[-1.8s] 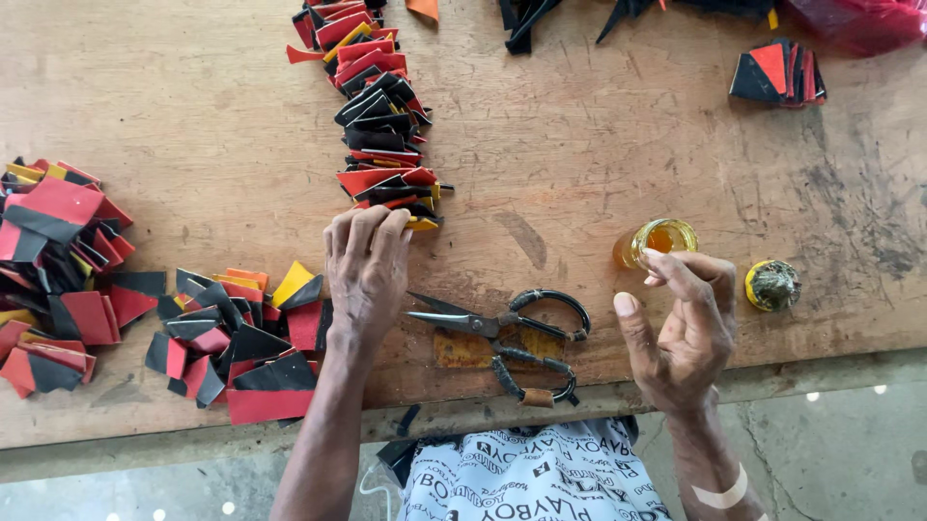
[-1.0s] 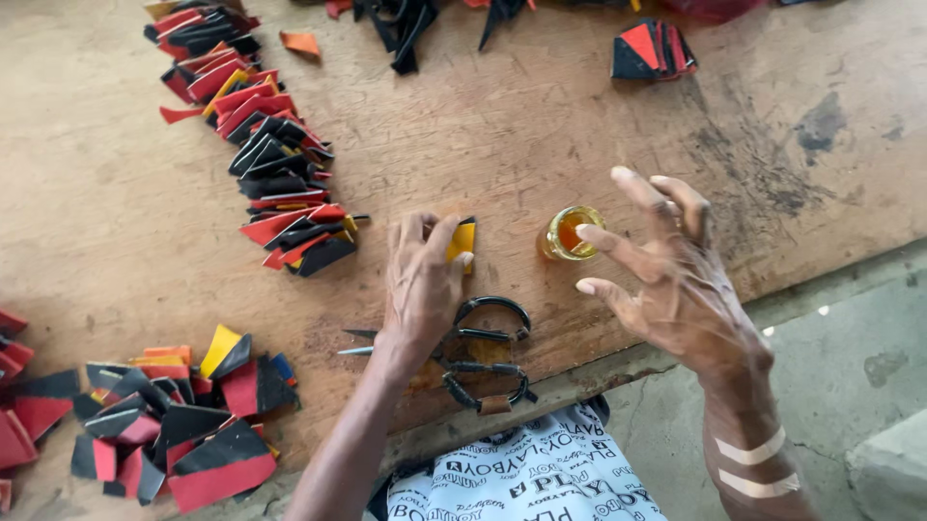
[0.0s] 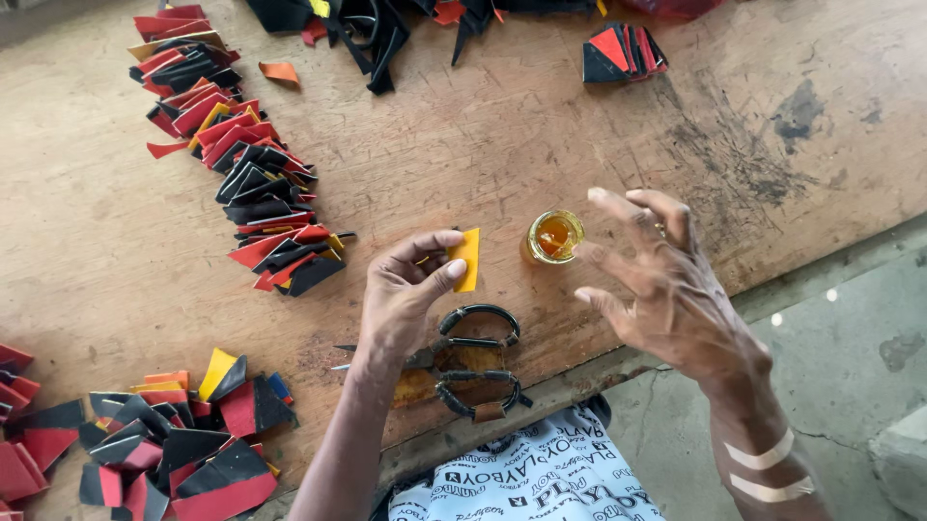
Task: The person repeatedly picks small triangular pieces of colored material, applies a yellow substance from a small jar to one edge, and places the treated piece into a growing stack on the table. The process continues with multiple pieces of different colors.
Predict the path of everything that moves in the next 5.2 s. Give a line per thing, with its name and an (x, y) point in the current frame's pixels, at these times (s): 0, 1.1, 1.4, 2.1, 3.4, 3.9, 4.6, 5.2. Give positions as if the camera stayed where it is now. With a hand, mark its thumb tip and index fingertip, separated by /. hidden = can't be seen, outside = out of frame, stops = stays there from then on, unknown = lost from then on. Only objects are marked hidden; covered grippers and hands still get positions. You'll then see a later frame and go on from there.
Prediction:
yellow piece: (465, 259) (501, 249) (513, 281) (601, 63) (613, 57) stops
yellow and black angular piece: (432, 262) (432, 262) (432, 262) (432, 262) (449, 267) (469, 304) (470, 297) (473, 297)
left hand: (459, 266)/(456, 236) (487, 268)/(492, 227) (503, 282)/(506, 232) (597, 78)/(596, 60) (457, 271)/(436, 248) (476, 273)/(480, 249) (471, 262)/(475, 238) (478, 263)/(475, 239)
right hand: (584, 297)/(586, 260) (513, 335)/(510, 281) (550, 273)/(564, 209) (597, 272)/(638, 219) (584, 332)/(614, 264) (512, 361)/(528, 255) (500, 335)/(509, 275) (501, 326)/(497, 281)

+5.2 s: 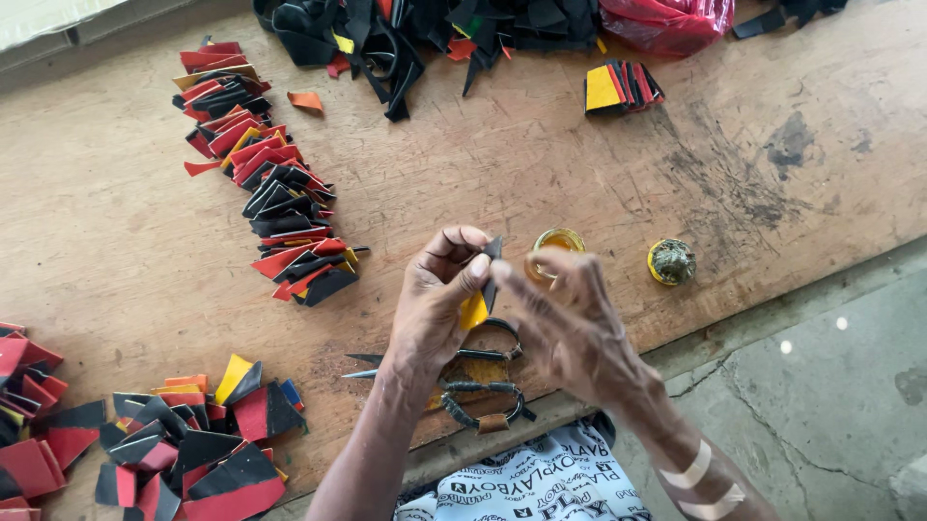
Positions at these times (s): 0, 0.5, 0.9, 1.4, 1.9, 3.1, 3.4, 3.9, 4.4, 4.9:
yellow and black angular piece: (479, 294) (484, 201) (591, 97) (603, 76) (604, 86) (587, 90) stops
black trapezoid piece: (329, 285) (329, 285) (329, 285) (329, 285) (329, 285) (329, 285) (341, 280) (328, 293) (467, 285) (497, 283)
left hand: (485, 261)/(482, 240) (493, 203)/(484, 189) (581, 119)/(590, 100) (605, 102)/(611, 81) (586, 113)/(606, 87) (334, 295)/(325, 268) (335, 291)/(325, 273) (314, 287)/(296, 285) (446, 290)/(448, 259) (479, 291)/(485, 258)
right hand: (505, 323)/(501, 275) (587, 302)/(617, 247) (592, 289)/(610, 241) (587, 285)/(605, 238) (590, 287)/(607, 242) (569, 314)/(563, 257) (556, 303)/(554, 256) (583, 314)/(582, 274) (519, 386)/(534, 283) (510, 370)/(522, 264)

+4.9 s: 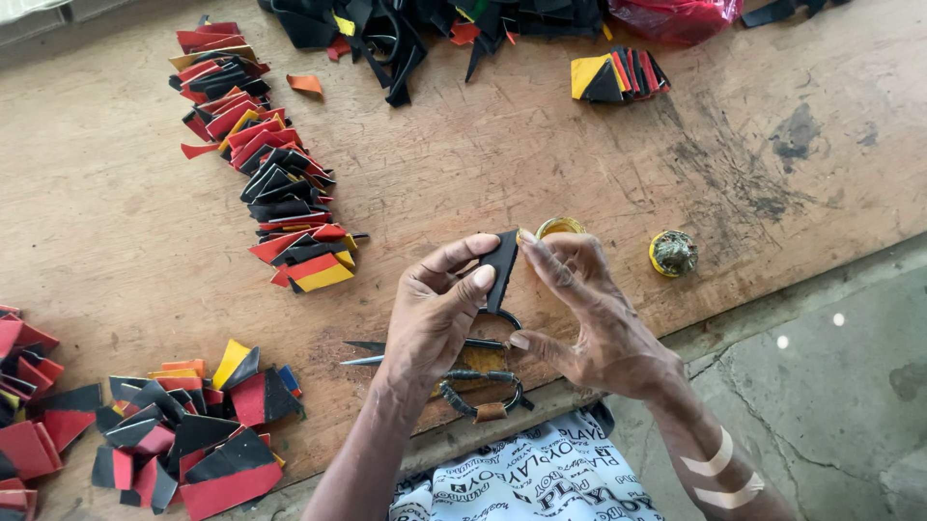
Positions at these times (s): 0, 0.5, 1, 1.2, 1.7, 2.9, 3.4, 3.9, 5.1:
black trapezoid piece: (500, 268) (495, 250) (494, 246) (514, 277) (539, 144) (597, 86) stops
red and yellow piece: (319, 272) (319, 272) (319, 272) (319, 272) (319, 272) (319, 272) (319, 272) (315, 292) (478, 295)
left hand: (484, 273)/(489, 242) (478, 260)/(481, 229) (481, 258)/(484, 226) (498, 281)/(504, 246) (529, 181)/(533, 154) (525, 133)/(530, 98) (324, 289)/(314, 262) (313, 291)/(294, 284) (466, 293)/(474, 265)
right hand: (513, 351)/(527, 246) (509, 335)/(504, 273) (509, 338)/(494, 301) (558, 268)/(553, 216) (603, 277)/(627, 233) (608, 269)/(630, 215) (576, 304)/(567, 251) (559, 297)/(561, 255) (499, 362)/(499, 277)

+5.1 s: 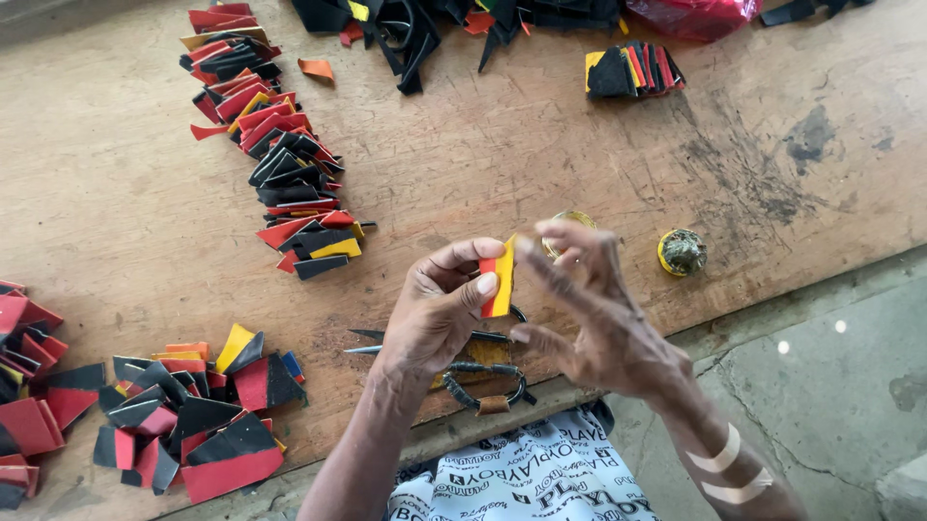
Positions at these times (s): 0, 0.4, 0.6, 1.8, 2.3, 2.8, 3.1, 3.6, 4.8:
red and yellow piece: (497, 279) (520, 310) (533, 246) (613, 79) stops
small black piece: (320, 266) (320, 266) (320, 266) (320, 266) (320, 266) (320, 266) (351, 281) (347, 282) (488, 284)
black piece with yellow strip: (332, 247) (332, 247) (332, 247) (332, 247) (332, 247) (332, 247) (355, 270) (381, 273) hidden
left hand: (486, 277)/(495, 249) (513, 303)/(515, 270) (524, 262)/(511, 258) (590, 101)/(612, 67) (343, 247)/(346, 221) (330, 275)/(327, 242) (330, 290)/(336, 274) (389, 295)/(370, 264) (481, 277)/(485, 257)
right hand: (517, 347)/(523, 262) (562, 273)/(575, 209) (613, 261)/(657, 194) (617, 259)/(641, 214) (619, 288)/(652, 238) (558, 303)/(578, 250) (574, 299)/(595, 247) (599, 309)/(603, 247) (565, 359)/(578, 279)

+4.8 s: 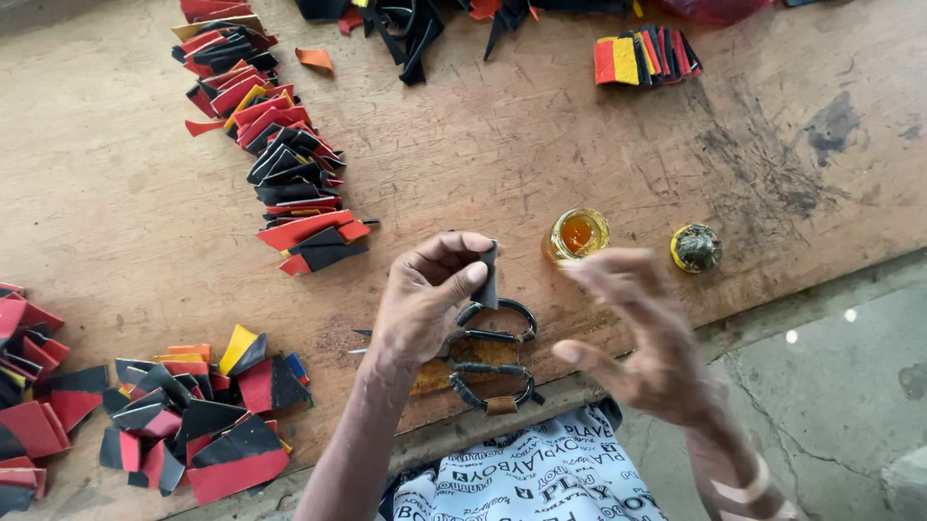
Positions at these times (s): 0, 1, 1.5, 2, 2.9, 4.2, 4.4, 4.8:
small black piece: (487, 275) (518, 276) (564, 113) (616, 47) (625, 61) stops
black piece with yellow strip: hidden hidden (468, 272) (467, 269) (465, 263) (488, 280) (486, 278) (520, 216)
left hand: (480, 268)/(484, 247) (507, 279)/(514, 245) (558, 132)/(569, 117) (624, 69)/(634, 52) (461, 262)/(442, 231) (478, 275)/(484, 240) (481, 275)/(488, 240) (509, 239)/(507, 235)
right hand: (564, 349)/(577, 270) (531, 331)/(528, 281) (614, 275)/(646, 228) (605, 268)/(634, 218) (624, 313)/(660, 261) (503, 362)/(503, 317) (511, 355)/(502, 324) (593, 300)/(620, 252)

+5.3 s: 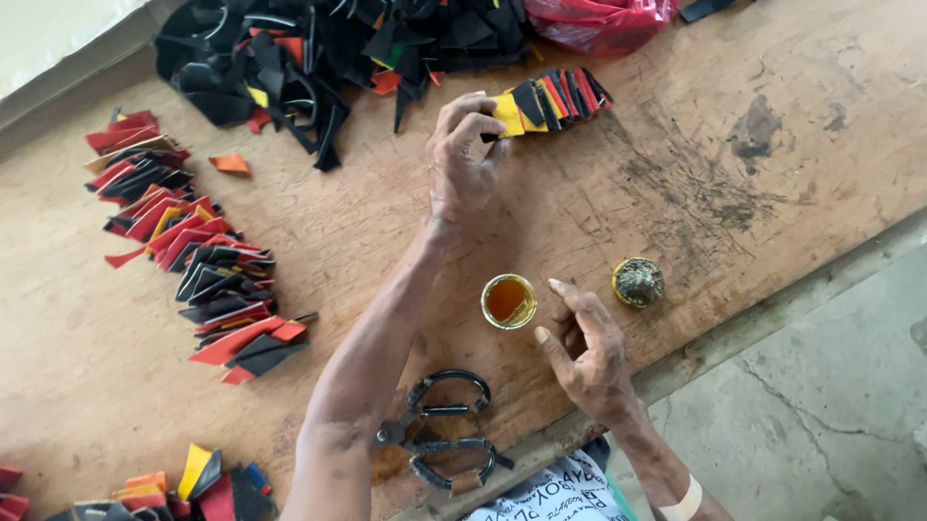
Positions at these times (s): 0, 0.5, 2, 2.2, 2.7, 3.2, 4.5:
black piece with yellow strip: (503, 116) (523, 101) (501, 120) stops
black triangular piece: (269, 360) (269, 360) (280, 360) (281, 370) (316, 363) (380, 350) (412, 346)
black and red piece: (269, 340) (269, 340) (269, 359) (269, 368) (287, 369) (349, 353) (365, 335)
left hand: (506, 141)/(497, 130) (523, 125)/(520, 111) (252, 380)/(249, 372) (266, 387)/(254, 375) (297, 379)/(294, 369) (362, 367)/(371, 356) (396, 373)/(396, 349)
right hand: (540, 331)/(552, 284) (538, 330)/(551, 281) (441, 407)/(440, 358) (441, 405)/(437, 359) (474, 403)/(475, 360) (515, 373)/(525, 309) (491, 441)/(497, 365)

